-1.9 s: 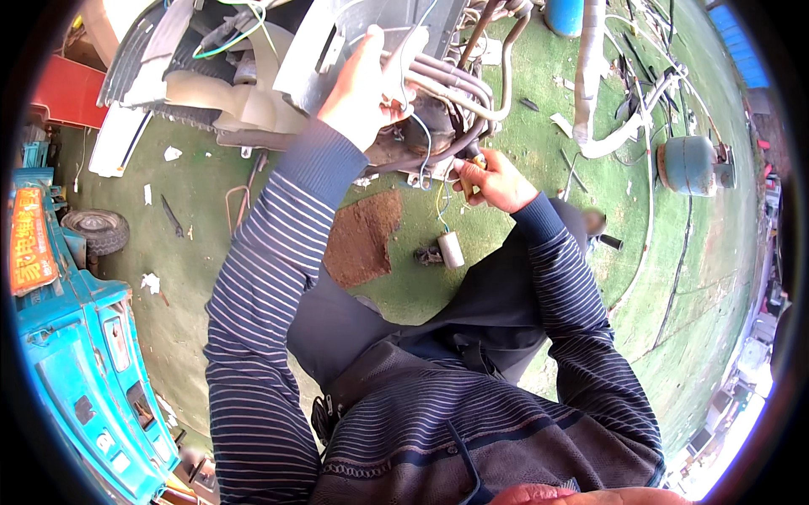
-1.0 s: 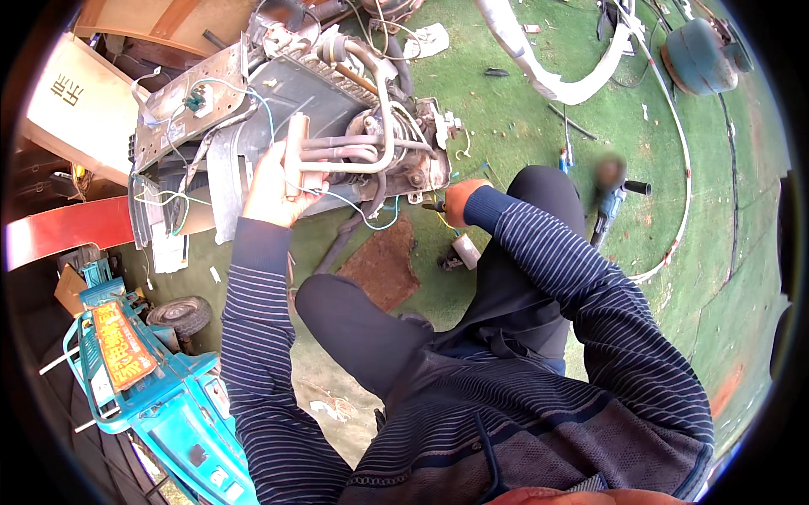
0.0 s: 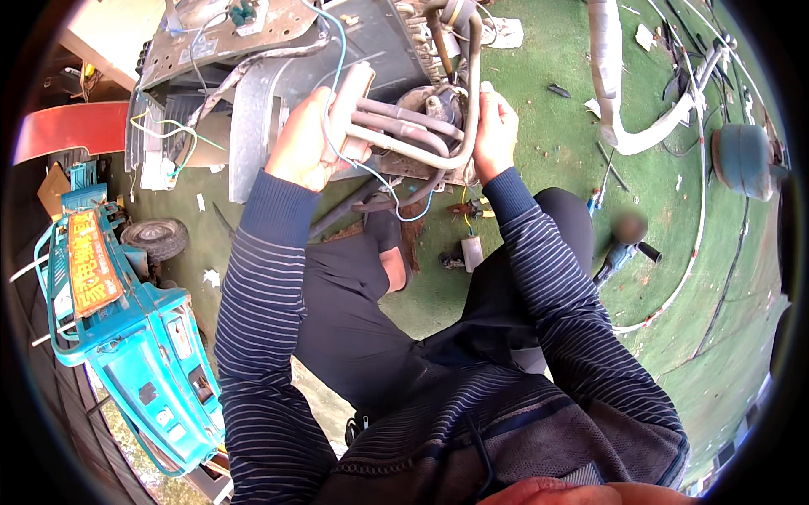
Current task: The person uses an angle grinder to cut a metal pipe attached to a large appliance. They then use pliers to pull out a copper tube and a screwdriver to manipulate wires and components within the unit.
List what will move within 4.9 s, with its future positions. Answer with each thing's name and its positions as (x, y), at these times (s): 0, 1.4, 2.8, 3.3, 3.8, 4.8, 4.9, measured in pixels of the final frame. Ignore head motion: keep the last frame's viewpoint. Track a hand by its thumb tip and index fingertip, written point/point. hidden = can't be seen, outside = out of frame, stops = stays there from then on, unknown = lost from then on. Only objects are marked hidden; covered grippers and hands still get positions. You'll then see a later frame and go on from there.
yellow-handled pliers: (470, 208) (476, 206) (421, 190) (421, 174) (429, 176) (405, 172) (411, 171)
bent copper pipe assembly with valve: (404, 130) (410, 135) (419, 124) (415, 121) (413, 127) (421, 111) (433, 103)
left hand: (334, 93)/(356, 105) (346, 68)/(368, 95) (356, 52)/(372, 80) (368, 53)/(393, 80) (351, 88)/(376, 85) (351, 63)/(366, 71) (369, 60)/(377, 62)
right hand: (485, 86)/(470, 104) (497, 213)/(497, 197) (458, 167)/(420, 178) (441, 173)/(419, 173) (433, 181)/(419, 182) (468, 161)/(439, 169) (476, 159)/(444, 166)

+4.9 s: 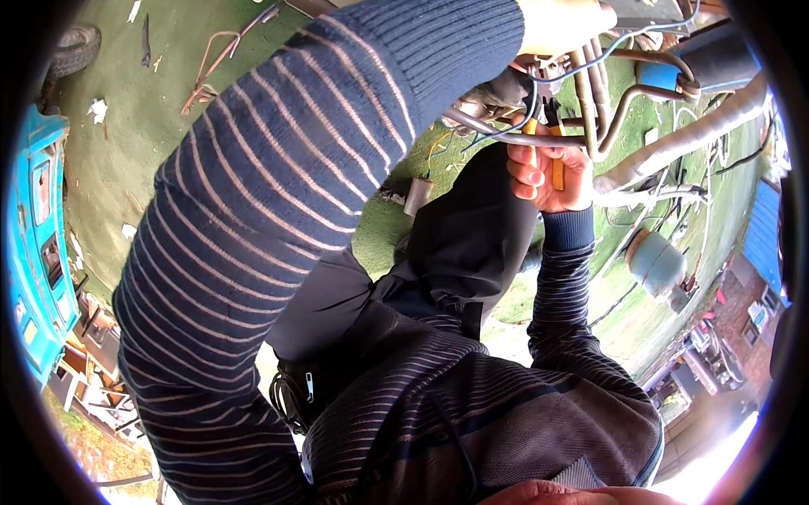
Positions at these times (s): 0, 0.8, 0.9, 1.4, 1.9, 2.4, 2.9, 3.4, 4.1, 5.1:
yellow-handled pliers: (542, 121) (550, 110) (547, 108) (544, 108) (544, 110) (521, 121) (518, 149) (505, 118) (512, 151) (468, 145)
bent copper pipe assembly with valve: (590, 86) (603, 82) (591, 82) (582, 73) (591, 79) (576, 82) (584, 79) (563, 75) (512, 59) (465, 65)
left hand: (595, 10)/(568, 3) (628, 7)/(590, 15) (598, 8)/(579, 6) (556, 6)/outside (597, 9)/(567, 4) (573, 5)/outside (594, 3)/(554, 16) (590, 5)/(550, 25) outside/(502, 4) outside/(455, 13)
right hand: (560, 145)/(517, 122) (563, 122)/(518, 105) (568, 121)/(515, 110) (565, 105)/(516, 108) (552, 107)/(522, 118) (534, 131)/(492, 113) (519, 156)/(493, 144) (530, 123)/(491, 104) (508, 126)/(491, 111) (479, 112)/(463, 121)

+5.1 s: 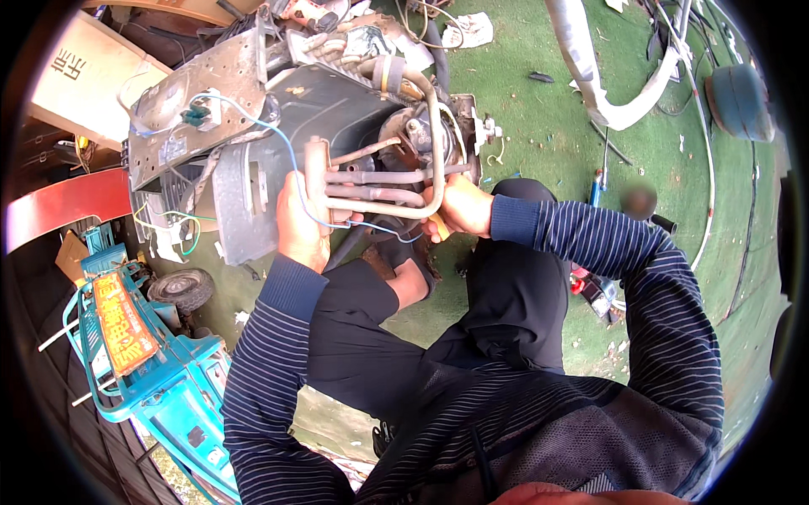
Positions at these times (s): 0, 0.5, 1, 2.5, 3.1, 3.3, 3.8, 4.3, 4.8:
yellow-handled pliers: (436, 223) (454, 240) (430, 228) (448, 223) (453, 224) (451, 240) (460, 248) (461, 284) (468, 340)
bent copper pipe assembly with valve: (370, 192) (375, 189) (369, 188) (375, 187) (371, 188) (378, 177) (404, 162) (435, 163) (390, 166)
left hand: (291, 169)/(335, 171) (293, 162)/(338, 171) (307, 152)/(328, 172) (301, 158)/(330, 165) (300, 160)/(331, 166) (302, 148)/(332, 156) (315, 129)/(349, 152) (341, 114)/(361, 144) (310, 136)/(339, 130)
right hand: (422, 196)/(418, 212) (434, 235)/(430, 243) (421, 219)/(410, 227) (439, 221)/(429, 222) (436, 230)/(439, 232) (431, 248)/(436, 252) (443, 276)/(459, 276) (445, 311)/(462, 304) (450, 360)/(465, 356)

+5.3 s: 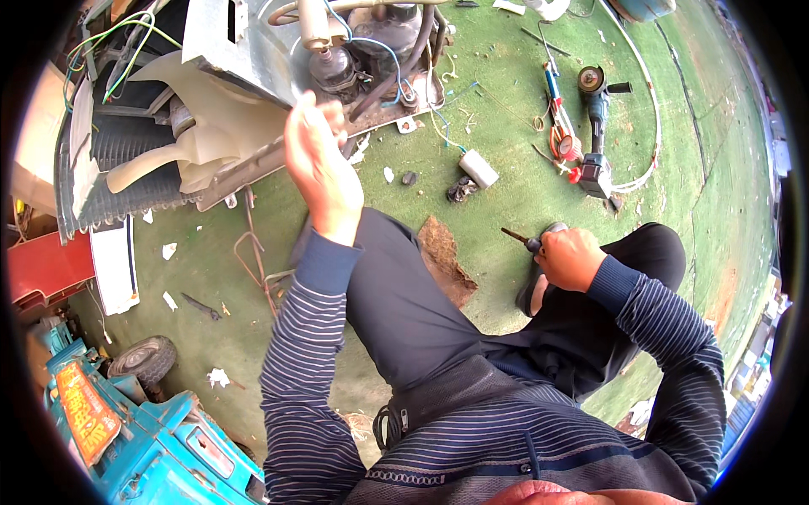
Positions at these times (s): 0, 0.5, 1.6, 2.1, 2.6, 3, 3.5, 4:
yellow-handled pliers: (531, 244) (504, 272) (482, 250) stops
cordless angle grinder: (597, 129) (597, 129) (597, 129) (597, 129) (597, 129) (592, 122) (603, 104) (614, 94)
left hand: (311, 112)/(317, 98) (417, 189)/(412, 190) (408, 179)/(406, 182) (410, 177)/(409, 178) (405, 188)/(401, 185) (479, 228)/(465, 216) (437, 266)/(423, 261) (489, 337)/(474, 306)
right hand: (539, 261)/(554, 256) (517, 287)/(531, 283) (496, 262)/(503, 255) (513, 261)/(516, 242) (601, 108)/(607, 116) (582, 123)/(588, 135) (588, 107)/(602, 112) (583, 154)/(580, 124)

